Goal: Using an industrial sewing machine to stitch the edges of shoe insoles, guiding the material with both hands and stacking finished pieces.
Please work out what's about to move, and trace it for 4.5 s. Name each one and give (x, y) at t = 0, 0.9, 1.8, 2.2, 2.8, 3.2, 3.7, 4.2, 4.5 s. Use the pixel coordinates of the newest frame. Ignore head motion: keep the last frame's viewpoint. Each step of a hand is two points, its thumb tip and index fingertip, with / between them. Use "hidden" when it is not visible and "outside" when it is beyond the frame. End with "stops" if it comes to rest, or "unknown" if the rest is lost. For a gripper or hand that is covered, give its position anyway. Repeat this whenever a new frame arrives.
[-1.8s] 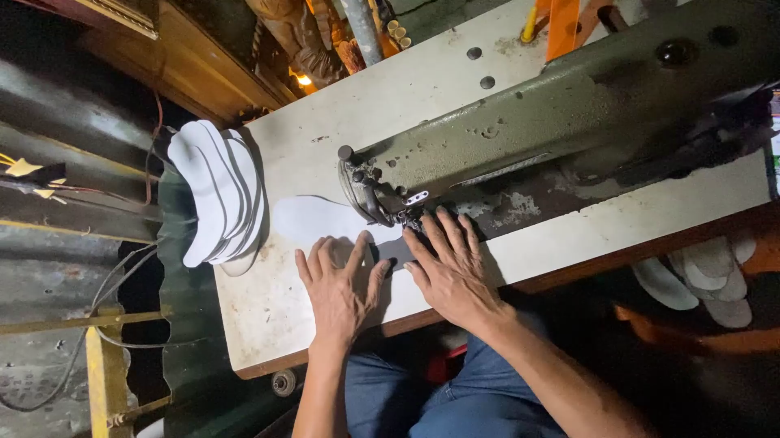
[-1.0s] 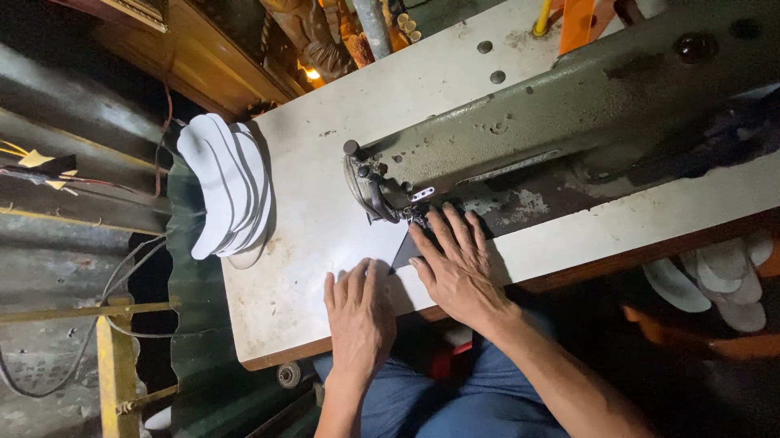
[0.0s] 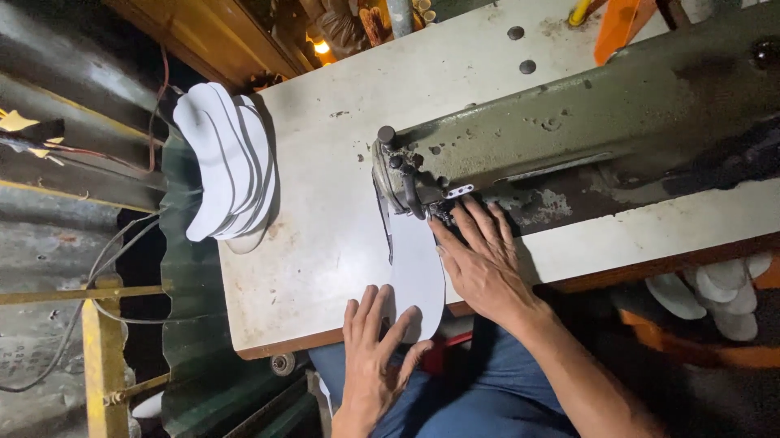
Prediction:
white shoe insole: (416, 260) (417, 249) (411, 238) (408, 233) (405, 227) (402, 222) (398, 213) (393, 205) (392, 202)
left hand: (429, 343)/(415, 310) (431, 327)/(411, 293) (427, 312)/(403, 281) (420, 308)/(401, 283) (415, 298)/(398, 277) (411, 291)/(394, 269) (417, 282)/(396, 257) (414, 274)/(394, 250) (413, 269)/(393, 244)

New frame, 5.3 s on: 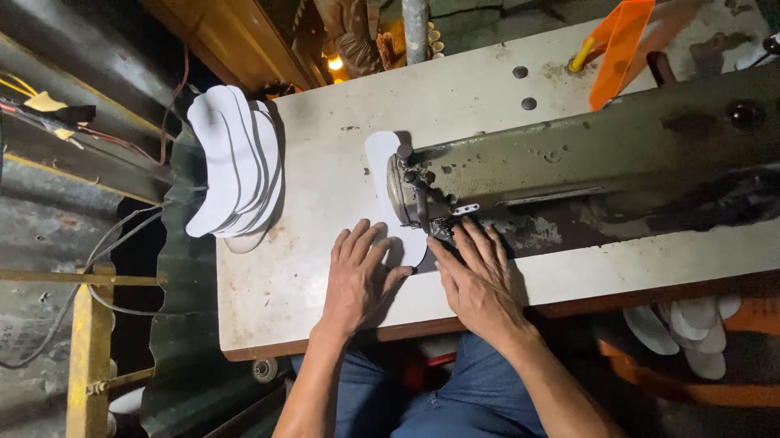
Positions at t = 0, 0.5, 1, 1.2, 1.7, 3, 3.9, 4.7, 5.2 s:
white shoe insole: (390, 207) (389, 199) (381, 202) (377, 204) (375, 201) (366, 238) (410, 275) (418, 267) (418, 261)
left hand: (415, 269)/(393, 239) (425, 261)/(403, 236) (407, 258)/(396, 238) (410, 258)/(399, 238) (411, 256)/(395, 231) (403, 273)/(392, 246) (431, 335)/(414, 297) (449, 340)/(431, 310) (446, 331)/(430, 307)

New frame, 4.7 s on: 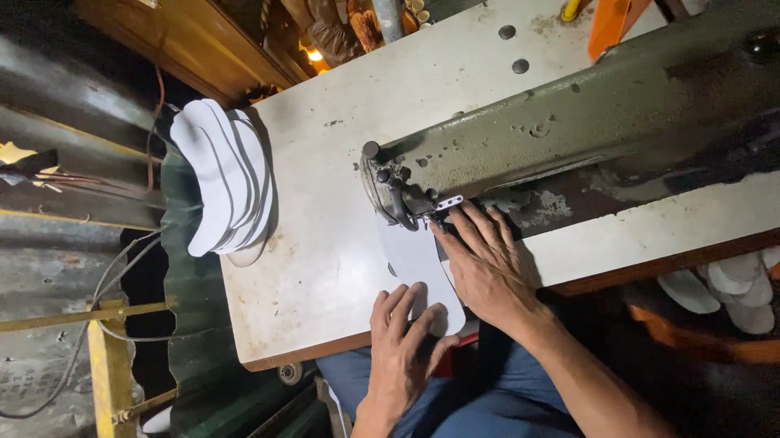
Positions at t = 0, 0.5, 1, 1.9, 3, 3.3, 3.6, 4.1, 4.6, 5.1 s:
white shoe insole: (417, 264) (417, 258) (415, 251) (413, 240) (409, 225) (409, 218) (407, 209) (402, 196) (401, 190) (398, 184)
left hand: (457, 337)/(436, 308) (454, 327)/(434, 304) (449, 320)/(429, 295) (445, 308)/(422, 279) (414, 292)/(416, 266) (426, 287)/(416, 265) (436, 279)/(415, 258) (430, 269)/(411, 249) (421, 264)/(406, 243) (417, 257)/(395, 224)
right hand: (452, 256)/(432, 224) (451, 256)/(432, 224) (453, 256)/(433, 227) (453, 252)/(432, 226) (454, 254)/(431, 227) (454, 254)/(432, 229) (456, 252)/(434, 231) (457, 253)/(439, 238) (455, 251)/(433, 235) (455, 251)/(431, 235)

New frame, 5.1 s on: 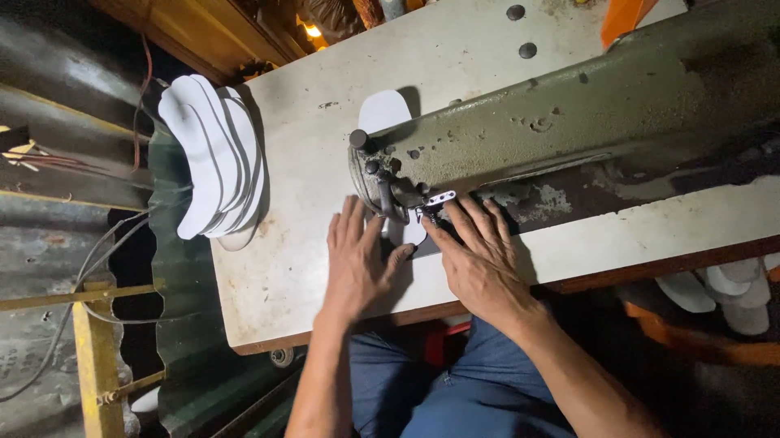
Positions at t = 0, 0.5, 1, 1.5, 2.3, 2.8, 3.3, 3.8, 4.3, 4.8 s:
white shoe insole: (392, 172) (386, 165) (379, 160) (364, 167) (348, 226) (371, 254) (408, 266) (415, 261) (415, 258) (414, 253)
left hand: (409, 249)/(388, 213) (412, 241)/(386, 188) (412, 236)/(383, 179) (409, 238)/(375, 187) (413, 271)/(383, 233) (400, 279)/(388, 250) (429, 342)/(402, 302) (435, 341)/(419, 311) (429, 335)/(413, 303) (424, 328)/(407, 297)
right hand: (448, 244)/(424, 226) (448, 245)/(425, 224) (437, 246)/(422, 219) (436, 244)/(426, 215) stops

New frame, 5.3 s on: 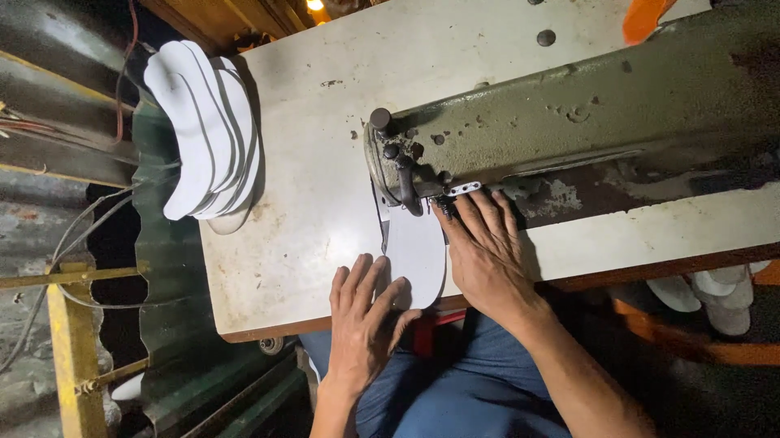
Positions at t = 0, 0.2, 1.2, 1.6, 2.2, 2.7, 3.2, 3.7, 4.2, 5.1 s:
white shoe insole: (416, 238) (415, 234) (412, 224) (408, 219) (406, 212) (404, 206) (402, 189) (400, 186) (404, 188) (395, 181)
left hand: (418, 311)/(402, 281) (419, 308)/(401, 278) (412, 293)/(397, 265) (407, 288)/(397, 257) (404, 281)/(394, 251) (412, 273)/(395, 246) (412, 269)/(399, 234) (412, 263)/(401, 225) (431, 264)/(402, 224) (412, 249)/(395, 213)
right hand: (452, 238)/(434, 206) (452, 239)/(434, 205) (452, 237)/(434, 205) (455, 238)/(435, 206) (455, 239)/(435, 204) (454, 235)/(436, 207) (456, 237)/(436, 210) (457, 238)/(438, 206) (459, 243)/(445, 212) outside

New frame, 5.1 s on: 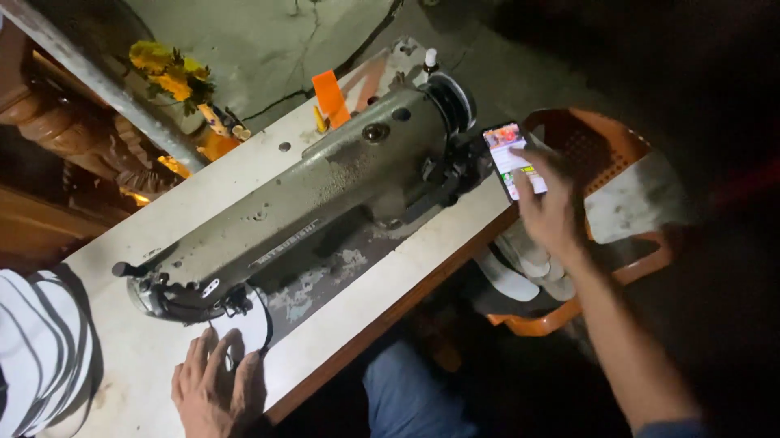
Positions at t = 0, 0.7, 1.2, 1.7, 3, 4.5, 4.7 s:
white shoe insole: (219, 307) (227, 295) (201, 307) (195, 315) stops
small oil bottle with yellow nozzle: hidden hidden (439, 239) (270, 312) (262, 311) (291, 320) (316, 291)
left hand: (254, 356)/(234, 332) (268, 341)/(241, 322) (246, 356)/(225, 338) (241, 363)/(221, 343) stops

